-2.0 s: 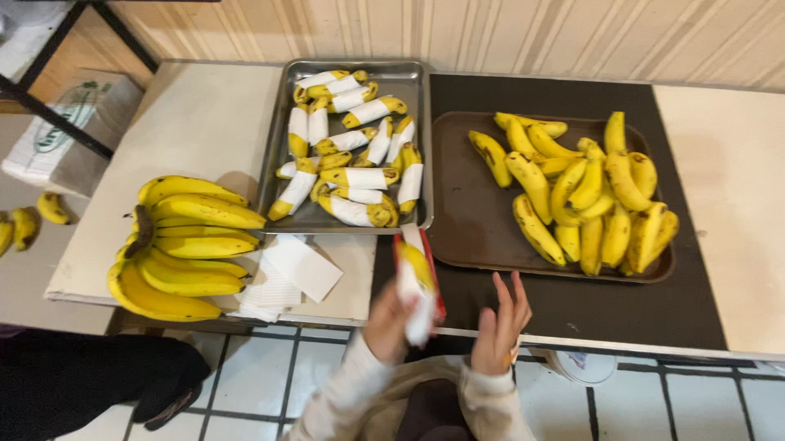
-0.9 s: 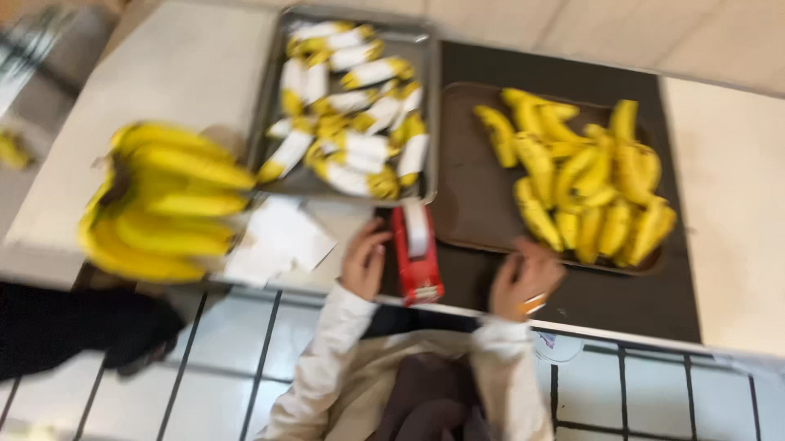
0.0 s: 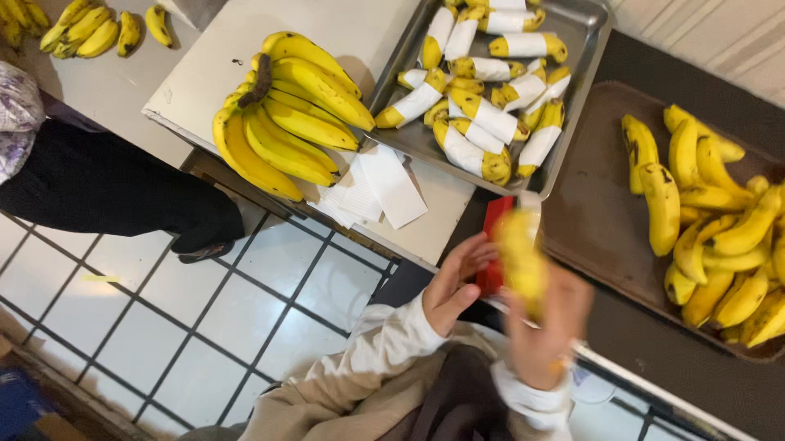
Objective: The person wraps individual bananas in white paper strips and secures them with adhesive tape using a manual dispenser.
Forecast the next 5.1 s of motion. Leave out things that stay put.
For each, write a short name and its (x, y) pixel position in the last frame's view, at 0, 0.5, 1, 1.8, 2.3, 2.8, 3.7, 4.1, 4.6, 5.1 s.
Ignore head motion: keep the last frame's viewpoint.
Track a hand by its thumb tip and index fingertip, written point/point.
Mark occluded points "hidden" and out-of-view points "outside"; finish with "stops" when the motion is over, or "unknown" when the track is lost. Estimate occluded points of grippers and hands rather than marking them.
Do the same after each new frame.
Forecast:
brown-spotted banana: (521, 260) (347, 241) (369, 244) (412, 254) (455, 270) (450, 263) (481, 257) (504, 260) (532, 275) (523, 268)
white paper strip: (392, 185) (394, 185) (401, 191) (475, 264) (496, 298) (494, 282) (493, 260) (494, 252) (517, 263) (516, 260)
left hand: (475, 289)/(481, 237) (361, 241)/(341, 228) (385, 243)/(370, 230) (433, 263)/(420, 232) (453, 285)/(453, 253) (441, 280)/(452, 249) (474, 281)/(487, 259) (485, 285)/(490, 245) (500, 290)/(435, 226) (507, 263)/(503, 296)
right hand: (513, 292)/(537, 265) (396, 212)/(427, 186) (423, 199)/(429, 189) (458, 270)/(464, 271) (483, 278)/(485, 259) (469, 300)/(488, 266) (481, 305)/(490, 291) (487, 296)/(505, 289) (519, 309)/(545, 307) (497, 288)/(532, 288)

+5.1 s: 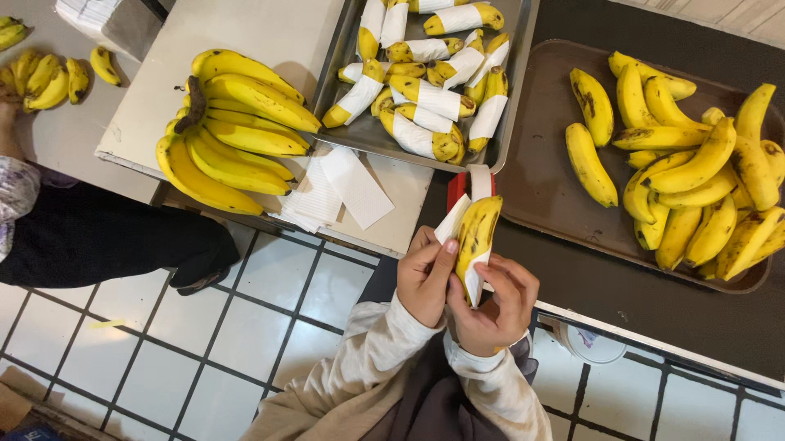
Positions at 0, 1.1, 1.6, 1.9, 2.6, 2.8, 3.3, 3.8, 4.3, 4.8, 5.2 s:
brown-spotted banana: (476, 245) (461, 244) (449, 237) (444, 246) (460, 252) (464, 255) (452, 258) (445, 270) stops
white paper strip: (460, 239) (455, 242) (444, 242) (442, 243) (459, 260) (461, 262) (448, 266) (443, 271) stops
left hand: (453, 243)/(456, 276) (457, 244)/(435, 202) (440, 252)/(461, 221) (455, 255)/(450, 224) (476, 290)/(458, 231) (475, 293)/(467, 230) (462, 307)/(457, 240) (450, 289)/(458, 244) (453, 292)/(451, 245) stops
right hand: (449, 269)/(480, 264) (454, 267)/(469, 262) (455, 271)/(461, 265) (466, 270)/(464, 268) (461, 266)/(478, 271) (470, 264)/(479, 277) (452, 275)/(487, 276) (484, 268)/(486, 268) (486, 255)/(478, 254) (483, 262)/(488, 274) (474, 282)/(479, 295)

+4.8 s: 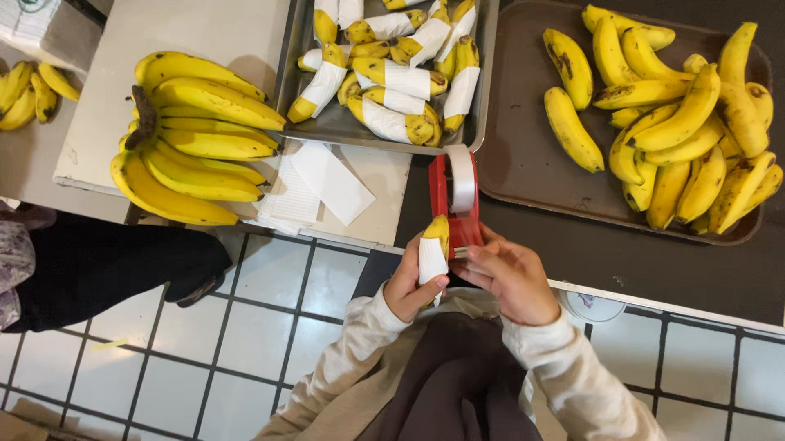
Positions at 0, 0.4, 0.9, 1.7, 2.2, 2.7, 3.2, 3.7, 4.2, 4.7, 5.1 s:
brown-spotted banana: (433, 258) (429, 261) (417, 269) (447, 277) (447, 268) (441, 265) (448, 273) (453, 276) (399, 189) outside outside
white paper strip: (432, 262) (428, 263) (415, 268) (444, 276) (444, 270) (435, 271) (436, 279) (441, 282) (398, 202) outside outside
piece of clear tape: hidden (466, 261) (476, 270) (462, 302) (456, 301) hidden hidden hidden hidden hidden hidden
left hand: (444, 278)/(435, 231) (440, 278)/(434, 231) (422, 281)/(436, 247) (456, 299)/(466, 247) (453, 293)/(455, 230) (453, 291)/(456, 246) (446, 273)/(461, 264) (442, 268)/(470, 258) (380, 169)/(411, 174) (434, 8)/outside (434, 14)/outside
right hand: (466, 245)/(473, 257) (460, 266)/(467, 278) (477, 284)/(484, 282) (472, 299)/(532, 243) (463, 285)/(520, 233) (452, 284)/(487, 234) (450, 287)/(485, 248) (459, 304)/(473, 254) (527, 233)/(541, 229) (534, 245)/(544, 231) (542, 243)/(546, 231)

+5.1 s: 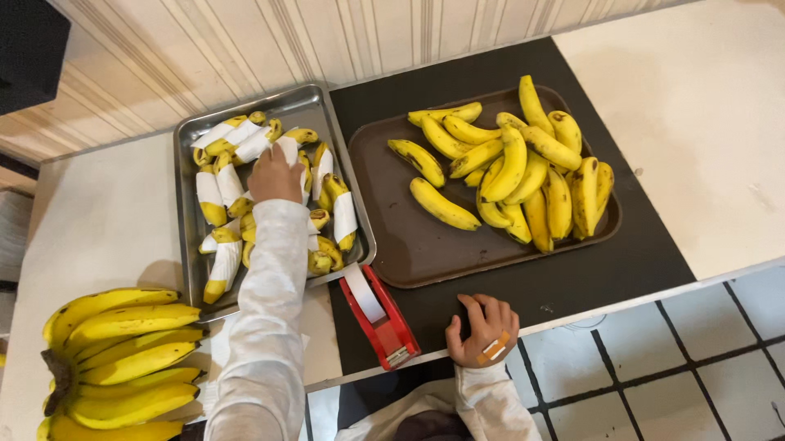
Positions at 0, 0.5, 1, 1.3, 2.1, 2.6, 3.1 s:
brown-spotted banana: (286, 157) (269, 172) stops
white paper strip: (286, 153) (268, 173) stops
yellow banana: (442, 206) (442, 206) (442, 206) (442, 206) (429, 200) (307, 363) (251, 395)
left hand: (300, 164)/(275, 146) (353, 336)/(341, 308) (369, 336)/(346, 300) (377, 360)/(350, 302) (368, 358)/(344, 311) (317, 356)/(307, 331) (259, 382)/(249, 379)
right hand: (456, 312)/(458, 298) (458, 310)/(458, 296) (459, 316)/(464, 301) (470, 317)/(470, 307) (448, 221)/(427, 195) (343, 395)/(328, 363) (287, 336)/(289, 302)

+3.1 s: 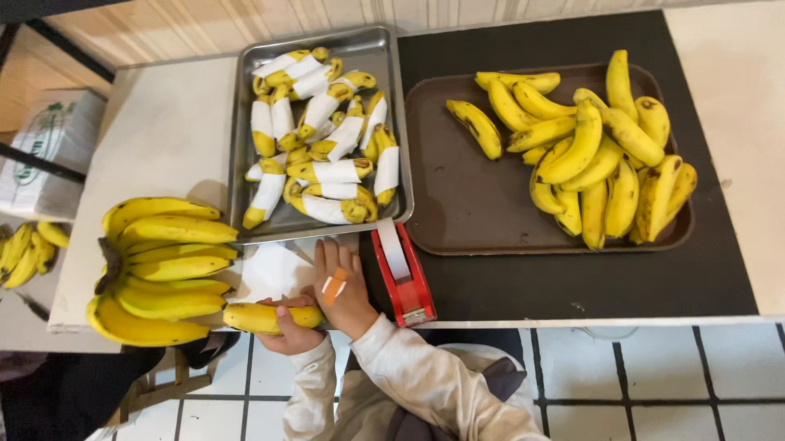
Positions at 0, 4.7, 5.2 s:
white paper strip: (282, 269) (559, 250) (541, 250)
right hand: (311, 273)/(318, 241) (569, 272)/(567, 276) (559, 272)/(547, 270)

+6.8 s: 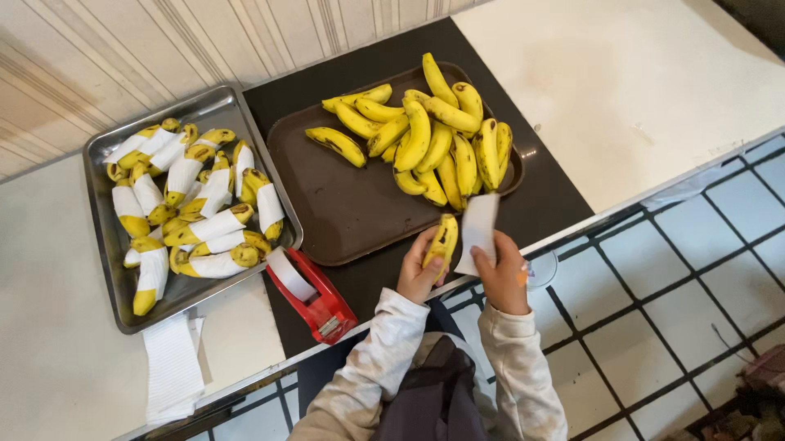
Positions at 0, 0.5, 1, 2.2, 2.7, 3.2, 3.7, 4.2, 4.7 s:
yellow banana: (440, 247) (447, 253) (440, 257) (448, 258) (446, 253) (441, 237) (460, 233) (451, 237) (434, 246)
white paper strip: (478, 233) (456, 250) (425, 236) (437, 238) (430, 232) (437, 244) (448, 238) (457, 230) (433, 237)
left hand: (439, 254)/(439, 228) (420, 243)/(428, 236) (436, 243)/(439, 241) (440, 244)/(453, 255) (434, 240)/(449, 257) (426, 243)/(428, 225) (445, 247)/(442, 215) (444, 236)/(453, 205) (420, 235)/(411, 208)
right hand: (473, 249)/(483, 234) (455, 270)/(449, 251) (427, 264)/(435, 257) (462, 240)/(464, 233) (487, 239)/(493, 220) (441, 255)/(451, 238) (456, 245)/(468, 223) (464, 243)/(468, 218) (439, 245)/(446, 232)

